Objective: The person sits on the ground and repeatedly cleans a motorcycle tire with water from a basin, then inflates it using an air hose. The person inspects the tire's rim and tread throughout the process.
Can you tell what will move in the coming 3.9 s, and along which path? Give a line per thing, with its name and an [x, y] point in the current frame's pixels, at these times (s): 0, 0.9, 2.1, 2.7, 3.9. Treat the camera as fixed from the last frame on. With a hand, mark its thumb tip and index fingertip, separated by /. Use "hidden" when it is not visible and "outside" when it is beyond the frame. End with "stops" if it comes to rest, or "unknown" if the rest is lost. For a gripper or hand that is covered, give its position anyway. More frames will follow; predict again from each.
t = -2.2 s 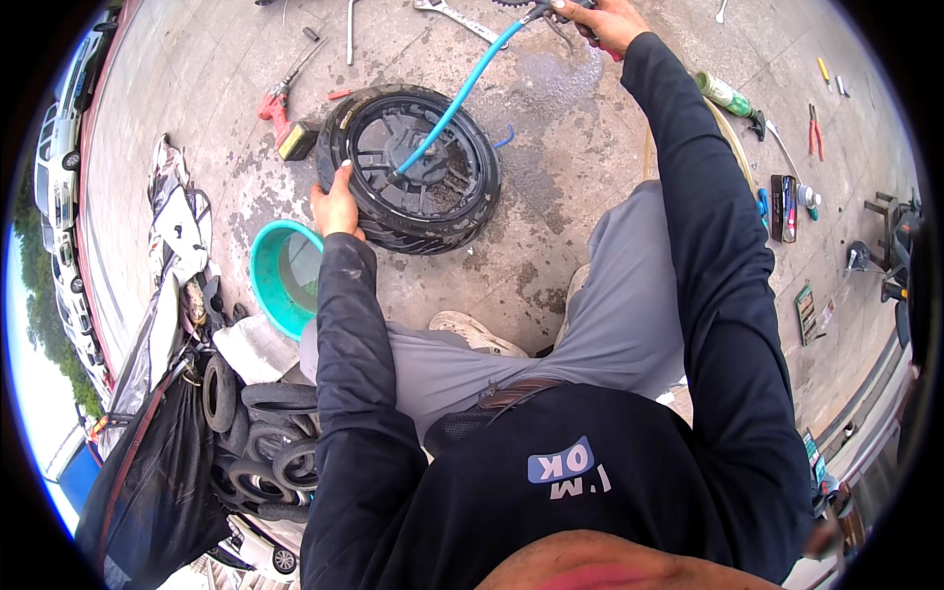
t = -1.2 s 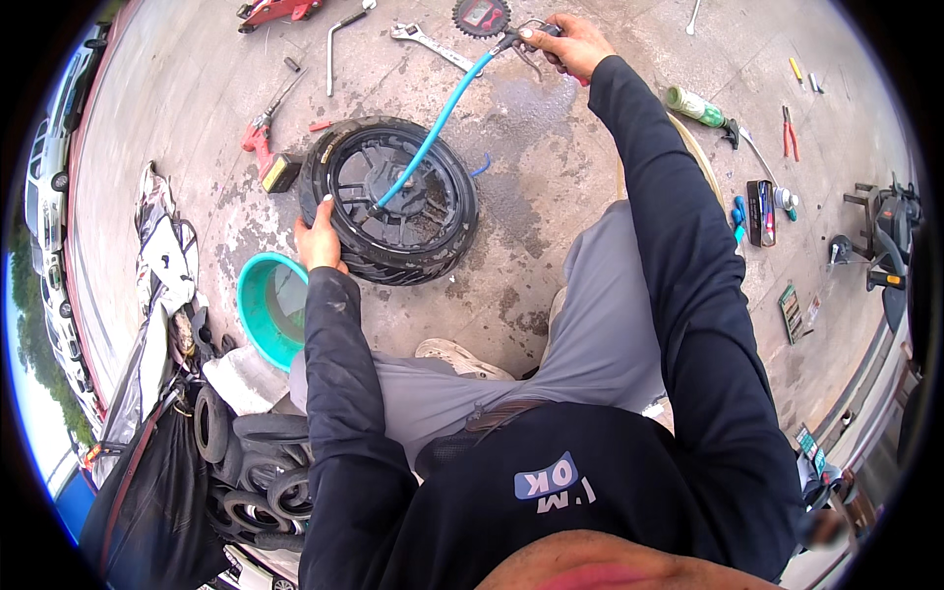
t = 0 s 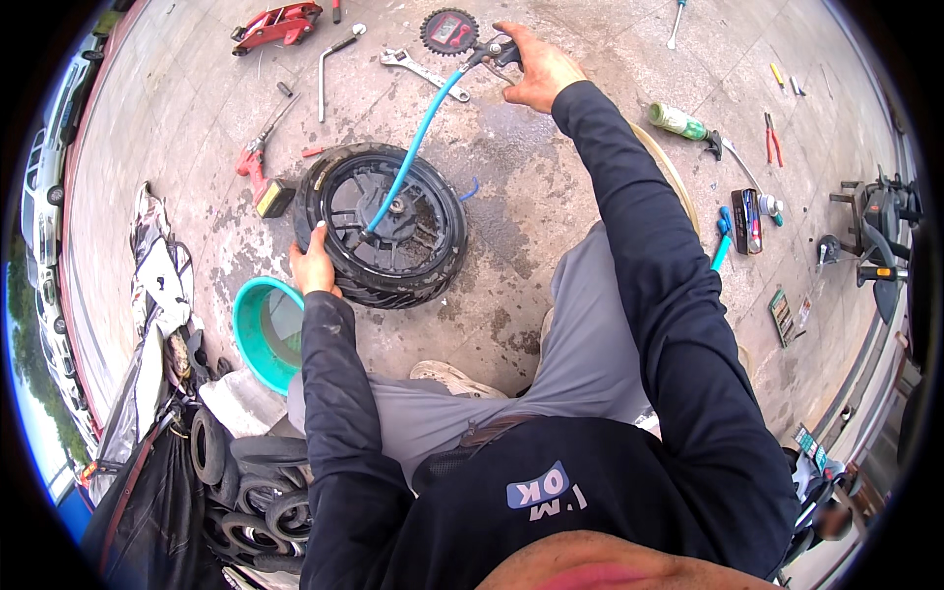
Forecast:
black motorcycle wheel with tire: [383, 223] [381, 224] [383, 224] [392, 215] [476, 181]
tire inflator with gauge and blue hose: [472, 60] [474, 62] [477, 63] [555, 114] [793, 334]
left hand: [320, 225]/[301, 237] [318, 225]/[300, 240] [320, 224]/[298, 240] [341, 217]/[339, 207] [395, 168]/[410, 163]
right hand: [508, 87]/[502, 27] [506, 77]/[506, 31] [508, 81]/[502, 27] [560, 127]/[567, 107] [691, 149]/[693, 154]

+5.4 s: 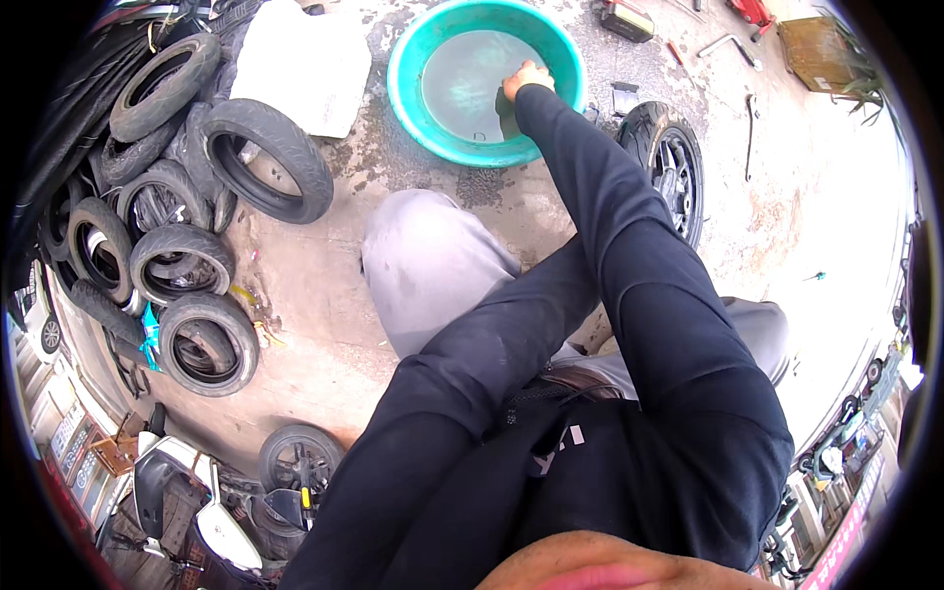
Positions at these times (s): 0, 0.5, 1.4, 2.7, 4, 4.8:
black motorcycle wheel with tire: [664, 177] [645, 163] [700, 101] [704, 154] [710, 150] [712, 147]
left hand: [640, 221]/[613, 198] [620, 154]/[593, 126] [633, 85]/[618, 44] [584, 36]/[650, 63] [592, 43]/[646, 67] [601, 43]/[646, 65]
right hand: [509, 78]/[527, 69] [546, 6]/[556, 30] [787, 176]/[793, 163] [812, 197]/[796, 187] [806, 195]/[808, 185] [804, 190]/[806, 181]

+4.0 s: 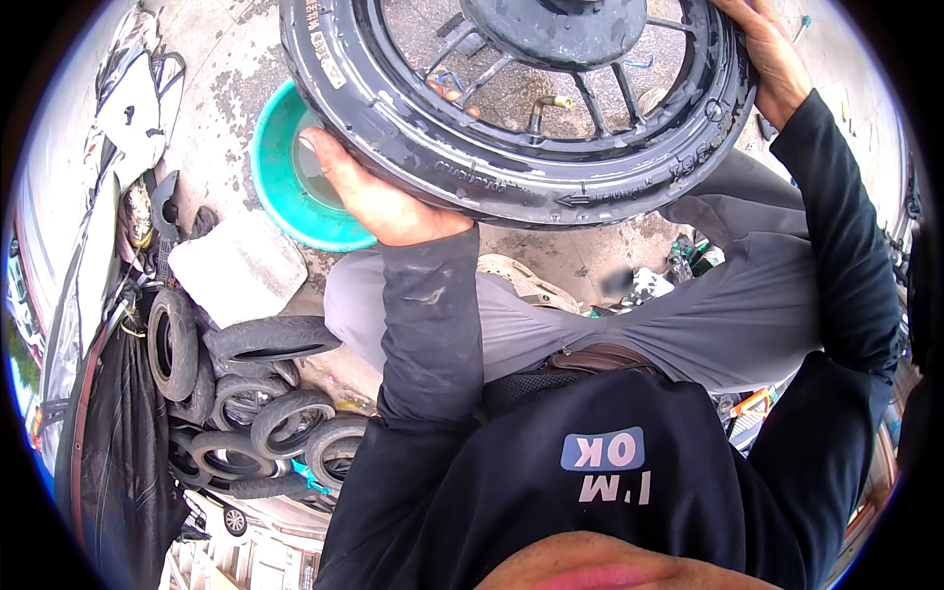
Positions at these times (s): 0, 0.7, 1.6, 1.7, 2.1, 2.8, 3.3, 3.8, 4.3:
left hand: [297, 149]/[371, 73] [300, 140]/[367, 73] [284, 159]/[370, 71] [286, 158]/[374, 69] [292, 148]/[380, 64] [286, 150]/[362, 65] [274, 159]/[345, 67] [280, 155]/[358, 66] [287, 151]/[360, 65]

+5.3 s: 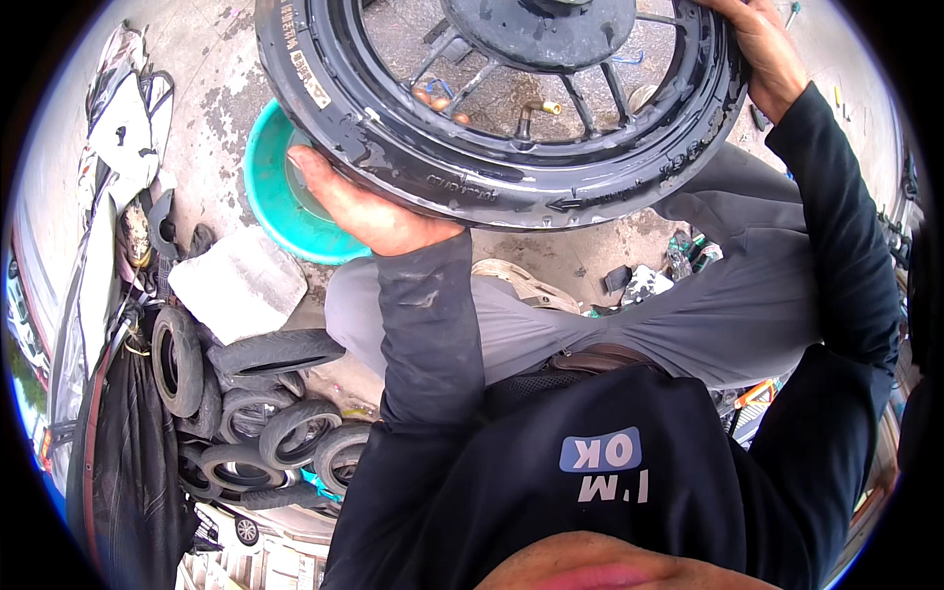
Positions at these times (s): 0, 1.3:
black motorcycle wheel with tire: [509, 66] [544, 40]
left hand: [286, 164]/[359, 81] [381, 265]/[425, 132]

